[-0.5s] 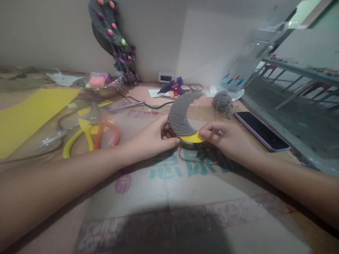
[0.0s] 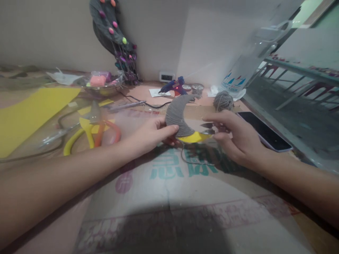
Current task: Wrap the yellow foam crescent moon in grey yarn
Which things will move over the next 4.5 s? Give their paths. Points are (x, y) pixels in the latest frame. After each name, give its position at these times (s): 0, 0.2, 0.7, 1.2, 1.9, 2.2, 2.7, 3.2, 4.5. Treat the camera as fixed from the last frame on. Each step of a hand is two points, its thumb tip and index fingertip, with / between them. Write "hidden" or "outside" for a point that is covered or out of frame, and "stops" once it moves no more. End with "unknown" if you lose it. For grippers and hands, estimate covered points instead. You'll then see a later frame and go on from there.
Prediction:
small thread snips: (213, 128) (200, 137) (197, 137) (196, 137) (197, 138) (196, 138) (196, 138) (195, 138) (200, 113)
left hand: (182, 128)/(182, 133) (181, 128)/(182, 131) (182, 129)/(185, 130) (182, 131)/(186, 133) (181, 130)/(183, 132) (182, 131)/(185, 133) (181, 132)/(185, 135) (181, 132)/(186, 134) (182, 124)/(180, 127)
right hand: (208, 134)/(201, 124) (205, 137)/(197, 130) (201, 138)/(195, 132) (203, 139)/(194, 133) (202, 140)/(196, 134) (202, 139)/(195, 133) (206, 139)/(196, 134) (201, 141)/(194, 134) (210, 114)/(204, 106)

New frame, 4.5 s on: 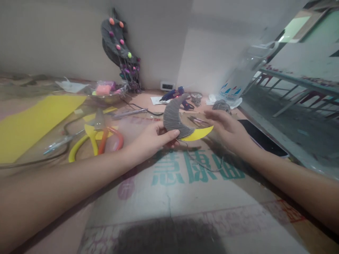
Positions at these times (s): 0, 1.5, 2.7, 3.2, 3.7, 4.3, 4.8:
yellow foam crescent moon with grey yarn: (175, 124) (175, 128) (173, 123) (169, 125) (165, 116) stops
small thread snips: (199, 121) (191, 123) (196, 122) (196, 122) hidden hidden hidden
blue hot glue gun: (175, 95) (175, 95) hidden (216, 88) (215, 127) (211, 130) (211, 129)
left hand: (182, 132)/(180, 134) (184, 136)/(182, 131) (177, 128)/(178, 120) (171, 120)/(168, 124) (170, 118)/(164, 126) stops
right hand: (208, 122)/(202, 114) (202, 123)/(193, 123) unknown

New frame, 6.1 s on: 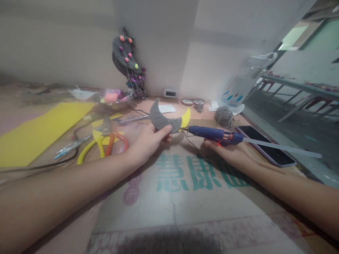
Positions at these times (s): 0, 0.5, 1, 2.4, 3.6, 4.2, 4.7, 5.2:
left hand: (175, 126)/(171, 133) (175, 127)/(171, 135) (175, 127)/(170, 136) (175, 127)/(171, 135) (175, 127)/(171, 136) (175, 130)/(170, 139) (175, 130)/(170, 140) (175, 128)/(170, 137)

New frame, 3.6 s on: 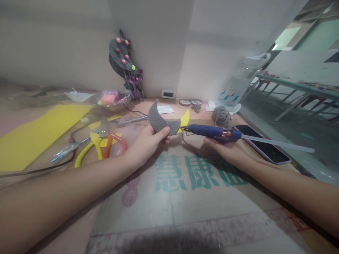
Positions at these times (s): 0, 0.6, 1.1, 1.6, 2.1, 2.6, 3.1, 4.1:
yellow foam crescent moon with grey yarn: (165, 125) (165, 126) (165, 125) (165, 125) (165, 126) (164, 124) (171, 128) (170, 124)
blue hot glue gun: (214, 133) (217, 129) (217, 129) (215, 131) (215, 130) (214, 133) (198, 95) (181, 102)
left hand: (172, 128)/(169, 137) (172, 130)/(167, 140) (172, 131)/(168, 141) (173, 129)/(167, 138) (172, 130)/(167, 141) (171, 127)/(167, 136) (176, 133)/(173, 124) (171, 131)/(171, 129)
right hand: (203, 138)/(205, 138) (204, 134)/(205, 133) (204, 135)/(206, 135) (204, 136)/(203, 135) (204, 135)/(205, 134) (203, 138)/(205, 138) (191, 103)/(194, 103) (182, 148)/(181, 143)

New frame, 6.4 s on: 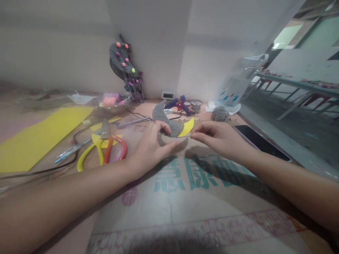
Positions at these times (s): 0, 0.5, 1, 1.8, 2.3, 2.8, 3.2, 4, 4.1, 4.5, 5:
yellow foam crescent moon with grey yarn: (167, 124) (167, 125) (169, 126) (172, 130) (175, 133) (176, 135) (177, 138) stops
grey yarn strand: (187, 136) (187, 141) (189, 138) (192, 139) (190, 139) (192, 139) (191, 141) (194, 141) (194, 141) (196, 140) (198, 140)
left hand: (176, 141)/(169, 134) (177, 142)/(167, 137) (179, 143)/(168, 140) (179, 147)/(169, 145) (172, 133)/(173, 131) (174, 136)/(174, 133) (176, 139)/(176, 137) (179, 139)/(177, 136) (181, 143)/(179, 137) (184, 153)/(183, 142) (183, 157)/(182, 150)
right hand: (190, 134)/(192, 140) (189, 141)/(193, 141) (192, 133)/(194, 138) (192, 136)/(194, 140) (189, 137)/(191, 143) (191, 135)/(194, 139) (189, 135)/(192, 139) (198, 154)/(196, 155) (198, 153)/(196, 155) (197, 153)/(196, 153) (200, 158)/(196, 160)

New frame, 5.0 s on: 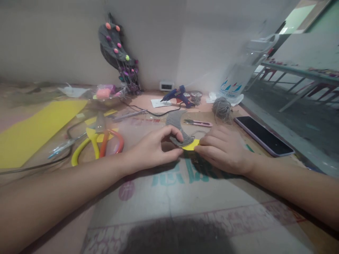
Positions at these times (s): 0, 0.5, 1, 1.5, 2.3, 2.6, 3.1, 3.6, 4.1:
grey yarn strand: (198, 132) (198, 133) (197, 135) (191, 144) (193, 142) (191, 142) (192, 143) (192, 136) (195, 133)
left hand: (182, 150)/(181, 143) (180, 149)/(180, 145) (176, 135)/(178, 109) (176, 134)/(180, 113) (177, 133)/(178, 113) unknown
right hand: (200, 150)/(195, 153) (200, 152)/(196, 154) (203, 129)/(195, 126) (191, 144)/(193, 147) (195, 134)/(190, 136) (192, 142)/(187, 140) (191, 140)/(194, 144) (193, 139)/(196, 142) (199, 123)/(194, 120)

